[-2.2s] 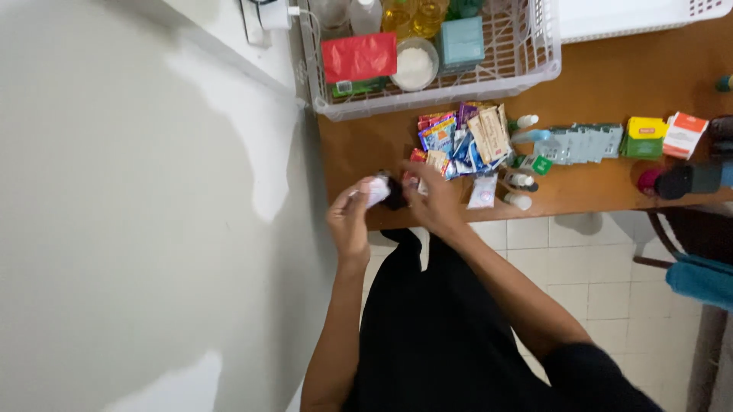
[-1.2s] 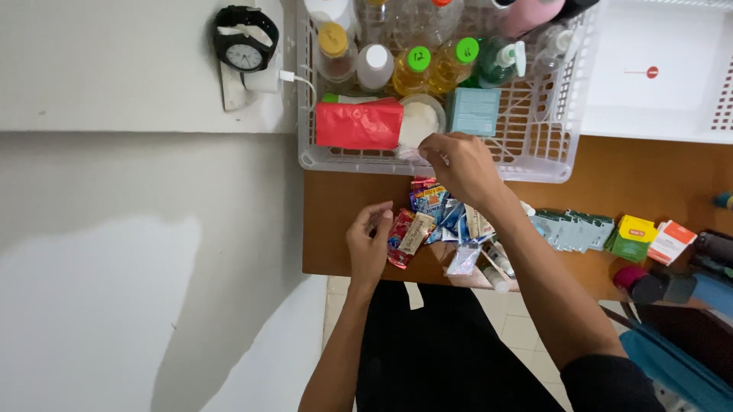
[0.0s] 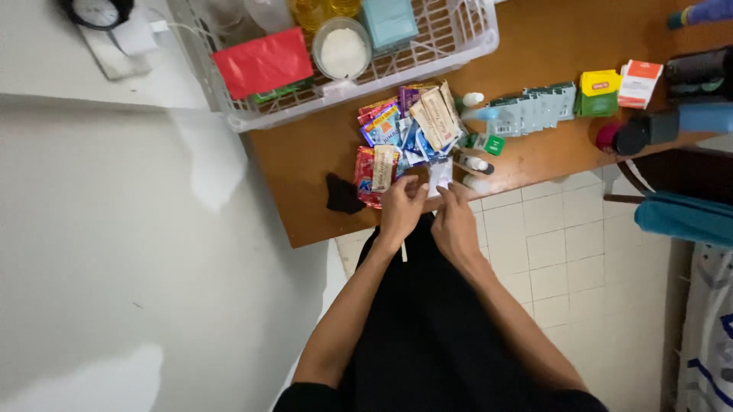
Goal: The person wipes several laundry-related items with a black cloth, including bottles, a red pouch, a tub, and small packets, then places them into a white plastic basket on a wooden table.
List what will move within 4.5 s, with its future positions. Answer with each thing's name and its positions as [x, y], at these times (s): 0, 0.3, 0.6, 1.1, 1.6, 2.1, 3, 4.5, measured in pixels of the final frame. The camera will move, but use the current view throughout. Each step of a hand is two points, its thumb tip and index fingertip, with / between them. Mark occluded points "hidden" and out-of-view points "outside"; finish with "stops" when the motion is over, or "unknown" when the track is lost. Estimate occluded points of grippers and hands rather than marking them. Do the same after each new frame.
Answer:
small white packet in clear plastic: [440, 175] [442, 176] [436, 184] [313, 228] [281, 253] [306, 263] [303, 222] [311, 219]
black cloth: [341, 195] [341, 195] [341, 195] [349, 192] [317, 200] [325, 202] [332, 209] [315, 188]
left hand: [426, 186]/[416, 179] [441, 188]/[424, 181] [441, 190]/[429, 194] [321, 234]/[308, 230] [265, 260]/[278, 244] [277, 246]/[304, 227] [286, 219]/[320, 193] [297, 219]/[305, 216]
right hand: [444, 206]/[440, 186] [437, 208]/[439, 190] [446, 220]/[443, 205] [359, 219]/[351, 202] [311, 238]/[301, 226] [315, 288]/[290, 277] [341, 259]/[323, 234] [337, 235]/[308, 218]

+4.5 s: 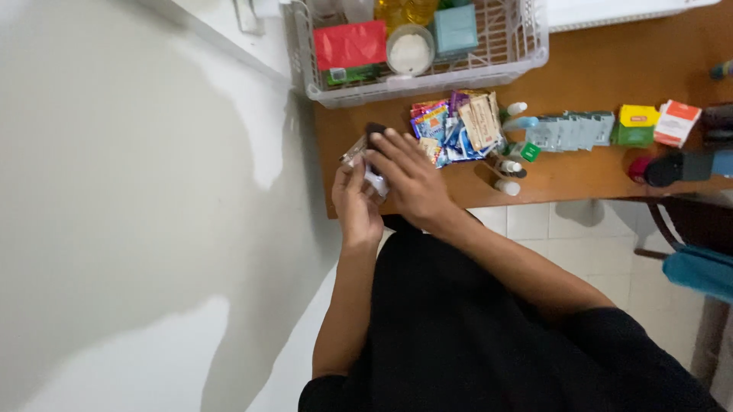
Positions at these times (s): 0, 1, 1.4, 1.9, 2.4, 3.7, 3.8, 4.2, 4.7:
small white packet in clear plastic: [366, 167] [348, 168] [384, 147] [460, 55] [429, 63] [437, 78] stops
black cloth: [376, 140] [384, 148] [393, 142] stops
red So Klin detergent sachet: [412, 157] [412, 157] [412, 157] [412, 157] [412, 157] [412, 157] [412, 157] [412, 157] [426, 168]
left hand: [356, 161]/[361, 163] [327, 165]/[330, 159] [374, 146]/[378, 150] [435, 77]/[422, 57] [418, 78]/[410, 66] [392, 167]/[384, 155] [401, 176]/[391, 160] [413, 189]/[409, 171] [426, 175]/[423, 162]
right hand: [389, 177]/[370, 154] [389, 184]/[373, 152] [414, 118]/[410, 94] [488, 45]/[482, 43] [445, 48]/[438, 50] [428, 157]/[426, 147] [426, 176]/[431, 167] [419, 181]/[429, 184] [433, 179]/[429, 181]

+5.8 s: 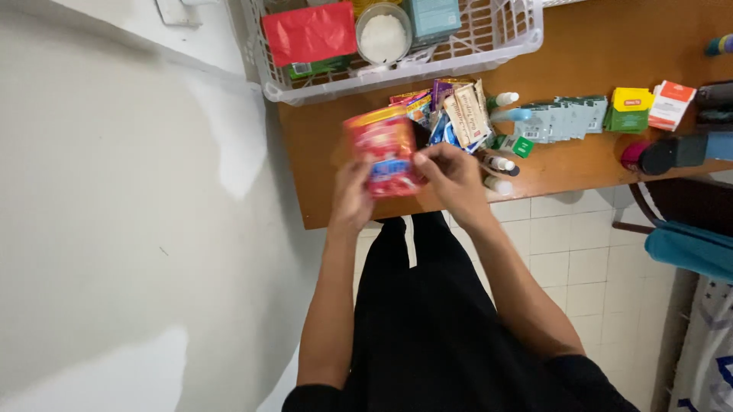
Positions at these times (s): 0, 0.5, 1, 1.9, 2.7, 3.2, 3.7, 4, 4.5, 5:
black cloth: [419, 136] [389, 130] [312, 224] [314, 228] [378, 169] [347, 251] [348, 211] [335, 239] [347, 196] [332, 200]
red So Klin detergent sachet: [383, 152] [308, 182] [330, 189] [314, 250] [380, 263] [362, 276] [361, 293] [351, 277] [366, 298] [378, 329]
left hand: [366, 158]/[380, 152] [302, 178]/[302, 168] [298, 192]/[341, 191] [266, 240]/[320, 200] [354, 240]/[372, 206] [332, 242]/[366, 184] [338, 255]/[385, 182] [344, 232]/[388, 185] [349, 249]/[401, 190] [343, 251]/[416, 206]
right hand: [417, 161]/[416, 164] [397, 157]/[393, 151] [335, 237]/[327, 231] [333, 272]/[317, 240] [386, 211]/[382, 168] [383, 277]/[356, 253] [346, 276]/[330, 234] [364, 290]/[337, 256] [368, 260]/[358, 213] [335, 250]/[322, 204]

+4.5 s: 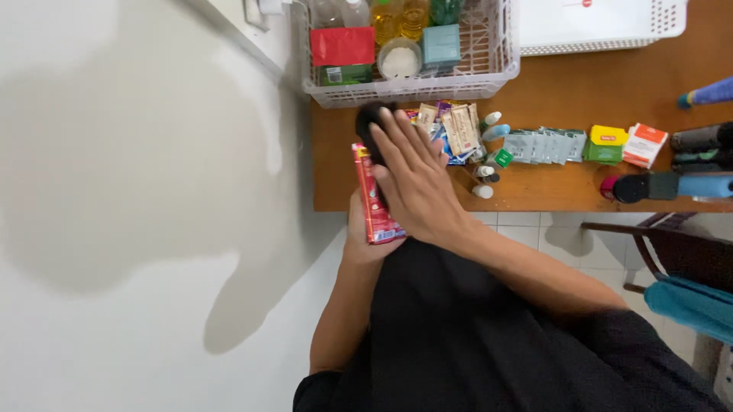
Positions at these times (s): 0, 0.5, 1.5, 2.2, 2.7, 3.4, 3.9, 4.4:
black cloth: [372, 124] [359, 132] [433, 172] [364, 131] [375, 160] [378, 174] stops
red So Klin detergent sachet: [377, 195] [384, 219] [384, 161] [353, 172] [313, 158] [406, 126] [506, 6] [489, 19]
left hand: [368, 158]/[416, 129] [362, 163]/[426, 136] [351, 148]/[373, 136] [317, 154]/[352, 135] [271, 151]/[293, 133] [404, 110]/[411, 121] [468, 32]/[468, 34] [477, 24]/[495, 35]
right hand: [382, 175]/[379, 134] [356, 170]/[351, 126] [407, 164]/[411, 171] [371, 177]/[352, 144] [394, 189]/[369, 167] [427, 115]/[431, 98] [508, 10]/[510, 15] [497, 14]/[501, 22]

